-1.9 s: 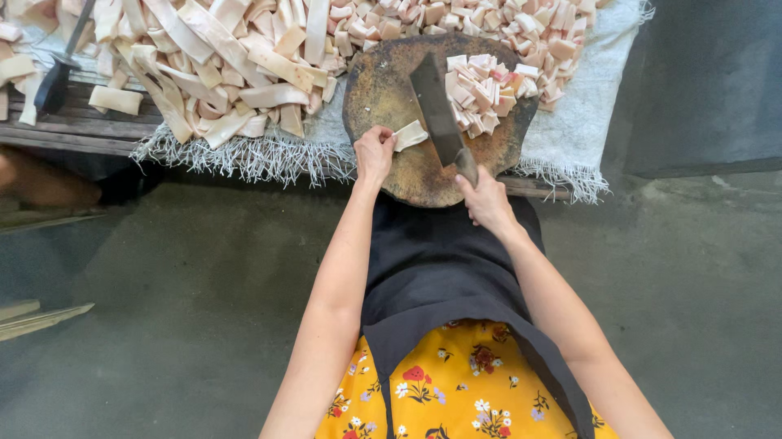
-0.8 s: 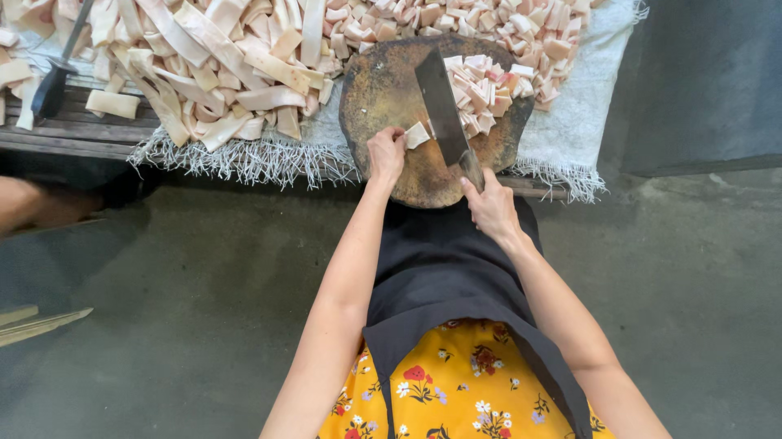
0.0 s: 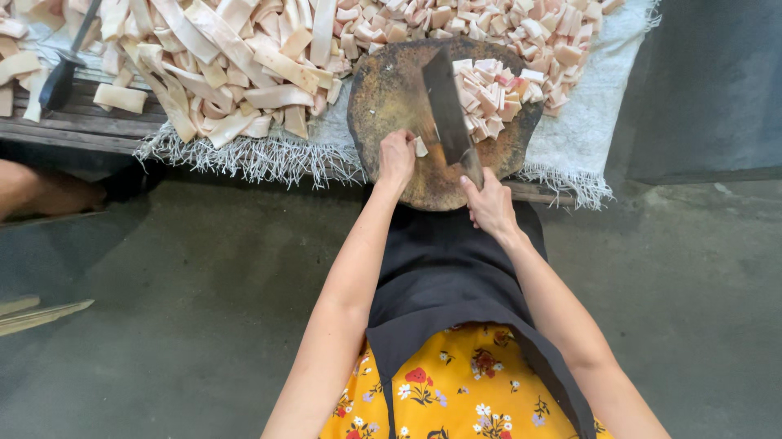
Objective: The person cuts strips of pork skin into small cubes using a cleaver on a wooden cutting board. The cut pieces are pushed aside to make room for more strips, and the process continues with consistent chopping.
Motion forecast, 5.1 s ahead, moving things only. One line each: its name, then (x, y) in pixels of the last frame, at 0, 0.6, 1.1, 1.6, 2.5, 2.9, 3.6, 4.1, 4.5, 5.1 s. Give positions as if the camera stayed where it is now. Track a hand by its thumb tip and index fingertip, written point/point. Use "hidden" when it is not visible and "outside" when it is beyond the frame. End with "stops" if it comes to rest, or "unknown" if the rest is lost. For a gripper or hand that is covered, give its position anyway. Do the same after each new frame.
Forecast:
cleaver: (447, 110) (443, 130) (442, 134) (453, 104) (434, 126) (446, 114) (442, 125) (455, 79) (447, 127) (413, 124)
pale pork skin strip: (323, 32) (323, 32) (323, 32) (410, 114) (409, 159) (413, 154) (406, 152) (421, 144) stops
small heap of pork skin cubes: (494, 96) (481, 108) (477, 115) (488, 111) stops
left hand: (412, 137)/(411, 136) (311, 90)/(299, 78) (325, 92)/(309, 81) (380, 120)/(387, 116) (389, 155)/(382, 149) (393, 153)/(387, 150) (391, 152)/(387, 147) (406, 145)/(402, 139) stops
right hand: (462, 178)/(469, 179) (470, 194)/(483, 186) (458, 201)/(473, 198) (467, 174)/(485, 170) (451, 184)/(470, 180) (465, 186)/(475, 186) (463, 191)/(471, 195) (463, 175)/(471, 173) (461, 187)/(467, 192) (440, 191)/(458, 186)

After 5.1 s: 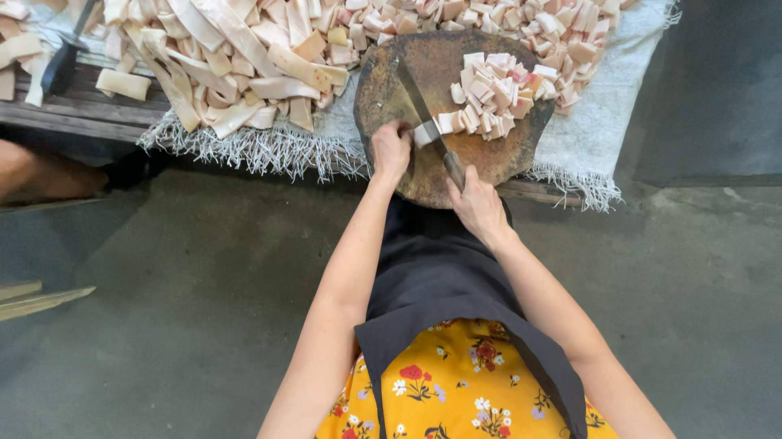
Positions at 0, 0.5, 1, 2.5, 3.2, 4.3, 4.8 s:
cleaver: (422, 112) (435, 109) (460, 113) (465, 82) (447, 107) (450, 95) (430, 108)
yellowish pork skin strip: (299, 68) (299, 68) (283, 72) (421, 133) stops
left hand: (408, 132)/(406, 126) (349, 120)/(345, 111) (301, 73)/(280, 84) (391, 140)/(389, 133) (390, 139)/(388, 135) (405, 136)/(403, 131) (405, 135)/(402, 131)
right hand: (446, 180)/(464, 176) (461, 190)/(471, 182) (480, 178)/(495, 179) (481, 167)/(491, 162) (468, 175)/(478, 177) (469, 177)/(479, 169) (454, 178)/(469, 170)

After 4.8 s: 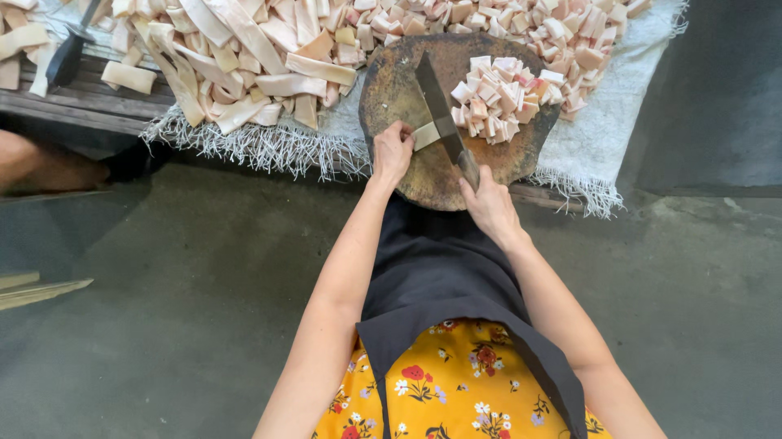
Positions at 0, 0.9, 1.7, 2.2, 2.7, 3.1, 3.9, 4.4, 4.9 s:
cleaver: (439, 110) (429, 120) (459, 123) (474, 109) (469, 111) (456, 78) (479, 66) (456, 119) (454, 66)
cream pork skin strip: (321, 69) (321, 69) (321, 69) (311, 66) (430, 136) (427, 139) (428, 137) (420, 139) (427, 133)
left hand: (412, 136)/(410, 132) (417, 136)/(418, 132) (291, 98)/(279, 75) (315, 66)/(303, 60) (405, 145)/(401, 141) (398, 141)/(394, 136) (403, 141)/(400, 136) (401, 141)/(399, 136) (412, 138)/(409, 134)
right hand: (460, 179)/(476, 172) (454, 183)/(472, 175) (488, 193)/(500, 185) (484, 180)/(495, 185) (482, 182)/(492, 177) (468, 173)/(486, 161) (482, 166)/(496, 159) (473, 186)/(479, 188) (466, 170)/(481, 155)

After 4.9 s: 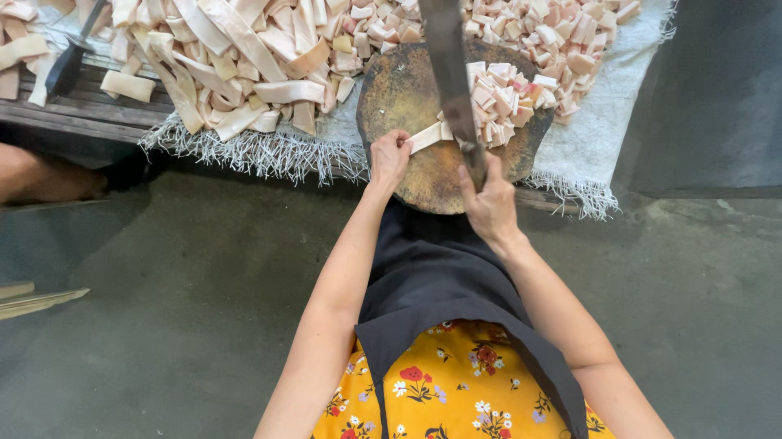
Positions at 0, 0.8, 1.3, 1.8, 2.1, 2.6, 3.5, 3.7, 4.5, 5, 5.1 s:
cleaver: (451, 71) (450, 75) (443, 112) (413, 160) (466, 111) (463, 109) (468, 109) (470, 106) (378, 124) (362, 102) (354, 91)
long pinkish pork skin strip: (290, 91) (290, 91) (290, 91) (274, 102) (277, 98) (294, 108) (364, 52) (416, 47) (418, 67) stops
wide white pork skin strip: hidden hidden hidden hidden hidden hidden (340, 71) (390, 72) (383, 92) stops
small heap of pork skin cubes: (505, 101) (505, 101) (505, 101) (480, 111) (505, 103) (499, 104) stops
left hand: (410, 141)/(407, 137) (406, 136)/(405, 132) (409, 141)/(407, 134) (304, 114)/(297, 97) (307, 100)/(305, 87) (311, 109)/(310, 96) (349, 25)/(353, 28) (397, 118)/(401, 109) (340, 122)/(339, 118) (356, 128)/(359, 123) (351, 128)/(357, 123)
right hand: (464, 173)/(478, 157) (466, 178)/(479, 160) (464, 181)/(469, 187) (459, 220)/(467, 206) (484, 181)/(496, 185) (477, 178)/(490, 179) (478, 181)/(490, 176) (480, 177)/(491, 179) (426, 177)/(442, 167) (404, 158)/(419, 146) (397, 150)/(413, 138)

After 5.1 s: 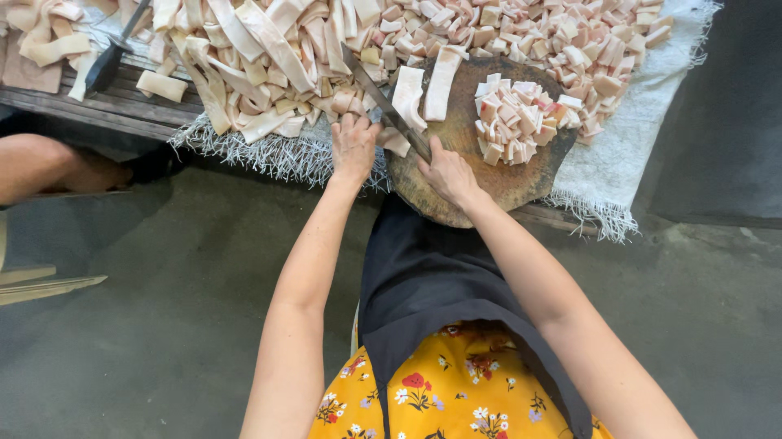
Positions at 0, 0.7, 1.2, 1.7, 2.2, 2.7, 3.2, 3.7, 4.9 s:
cleaver: (379, 98) (462, 133) (446, 100) (452, 129) (426, 101) (492, 149) (510, 121) (487, 121) (497, 87)
long pinkish pork skin strip: (441, 83) (441, 83) (441, 83) (441, 83) (441, 83) (452, 82) (467, 160) (454, 152) (456, 153)
wide white pork skin strip: (407, 99) (407, 99) (420, 95) (401, 121) (403, 125) (393, 118) stops
small heap of pork skin cubes: (517, 117) (517, 117) (517, 117) (517, 117) (517, 117) (517, 117) (577, 114) (557, 114) (557, 114)
left hand: (372, 133)/(379, 129) (370, 106)/(354, 90) (426, 112)/(407, 104) (410, 138)/(407, 136) (401, 143)/(397, 129) (443, 112)/(422, 102) (426, 155)/(416, 135) (416, 154)/(409, 149) (421, 154)/(414, 147)
right hand: (417, 158)/(433, 146) (485, 210)/(490, 209) (464, 168)/(478, 165) (475, 198)/(487, 196) (452, 166)/(467, 159) (515, 219)/(528, 209) (515, 193)/(525, 196) (500, 196)/(514, 188) (498, 184)/(515, 170)

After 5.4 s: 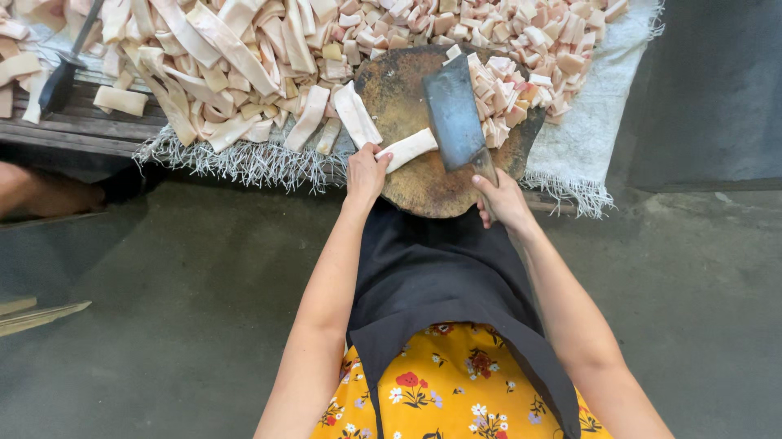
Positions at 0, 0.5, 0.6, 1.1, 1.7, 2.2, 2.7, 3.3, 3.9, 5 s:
cleaver: (455, 115) (445, 87) (436, 117) (448, 108) (438, 117) (479, 63) (451, 113) (430, 108) (474, 65) (410, 115)
long pinkish pork skin strip: (408, 149) (423, 140) (419, 147) (416, 139) (414, 143) (419, 137) stops
left hand: (390, 153)/(380, 150) (399, 145)/(391, 142) (398, 144)/(390, 140) (397, 142)/(389, 135) (397, 141)/(391, 137) (403, 139)/(395, 134) (403, 136)/(396, 131) (408, 135)/(400, 129) (413, 133)/(406, 127) (403, 134)/(399, 125)
right hand: (474, 176)/(475, 178) (462, 174)/(478, 165) (456, 183)/(474, 177) (464, 172)/(480, 171) (463, 182)/(476, 178) (476, 155)/(491, 146) (467, 178)/(476, 179) (453, 174)/(470, 169) (471, 154)/(482, 140) (440, 184)/(456, 175)

